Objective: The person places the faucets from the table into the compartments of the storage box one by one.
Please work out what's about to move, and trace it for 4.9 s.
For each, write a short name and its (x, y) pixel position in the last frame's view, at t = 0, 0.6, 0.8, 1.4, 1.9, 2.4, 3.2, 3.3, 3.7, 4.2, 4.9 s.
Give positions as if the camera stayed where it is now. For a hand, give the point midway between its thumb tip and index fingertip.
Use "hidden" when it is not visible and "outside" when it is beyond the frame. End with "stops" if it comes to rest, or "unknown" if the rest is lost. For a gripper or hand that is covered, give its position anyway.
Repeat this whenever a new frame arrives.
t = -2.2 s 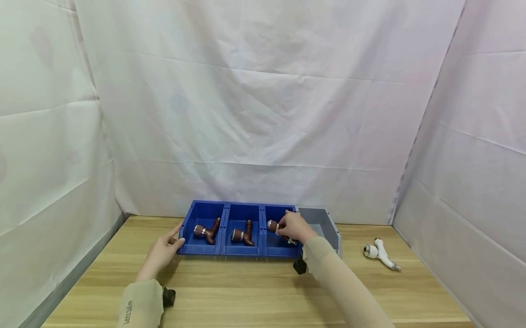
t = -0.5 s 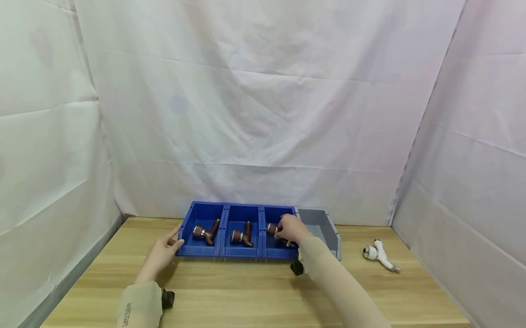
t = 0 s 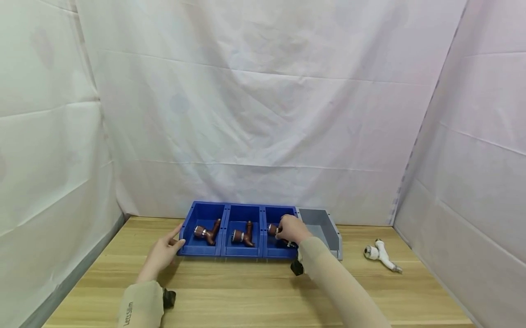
right hand: (279, 240) (279, 241) (279, 242) (279, 240) (279, 242) (278, 244) (278, 244) (278, 243) (275, 238) (277, 229) (285, 226)

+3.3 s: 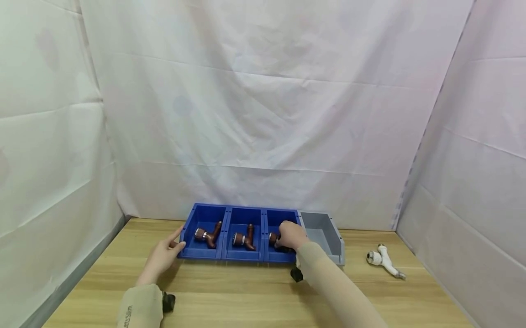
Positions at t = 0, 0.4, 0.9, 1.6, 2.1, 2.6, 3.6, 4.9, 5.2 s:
right hand: (279, 247) (276, 242) (278, 233) (287, 230) (307, 224) (342, 227) (375, 252) (381, 259) (380, 263)

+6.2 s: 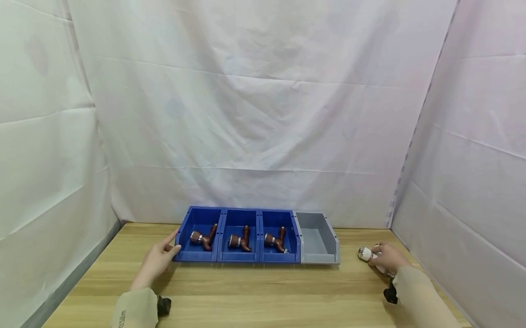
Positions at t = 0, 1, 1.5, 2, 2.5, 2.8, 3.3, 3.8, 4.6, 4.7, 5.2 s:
white faucet: (376, 259) (375, 259) (375, 260) (375, 260) (377, 261) (375, 260) (374, 258) (371, 256) (369, 251) stops
right hand: (372, 260) (371, 261) (371, 262) (372, 263) (373, 264) (372, 263) (370, 262) (367, 259) (365, 252) stops

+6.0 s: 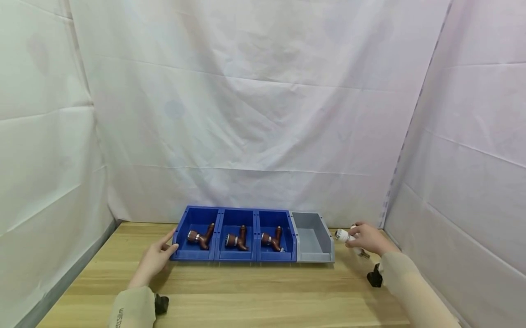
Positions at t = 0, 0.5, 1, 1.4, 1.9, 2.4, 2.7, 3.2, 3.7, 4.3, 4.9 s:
white faucet: (353, 241) (348, 236) (345, 233) (343, 231) (336, 228) (334, 227) (331, 226) (328, 225) (326, 225) (324, 226) (320, 225)
right hand: (348, 245) (342, 240) (339, 235) (338, 233) (331, 231) (328, 230) (326, 229) (323, 228) (321, 228) (319, 229) (316, 228)

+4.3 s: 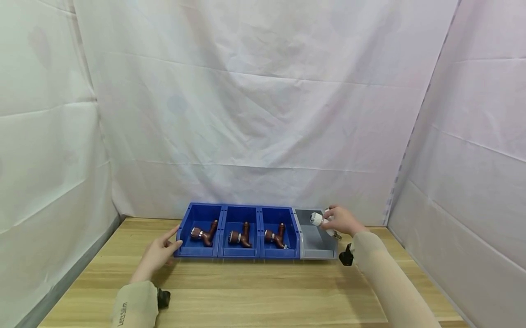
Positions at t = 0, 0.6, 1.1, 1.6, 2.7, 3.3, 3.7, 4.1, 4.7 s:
white faucet: (327, 223) (324, 223) (322, 223) (321, 224) (318, 226) stops
right hand: (322, 226) (320, 226) (318, 226) (316, 227) (314, 229) (312, 230) stops

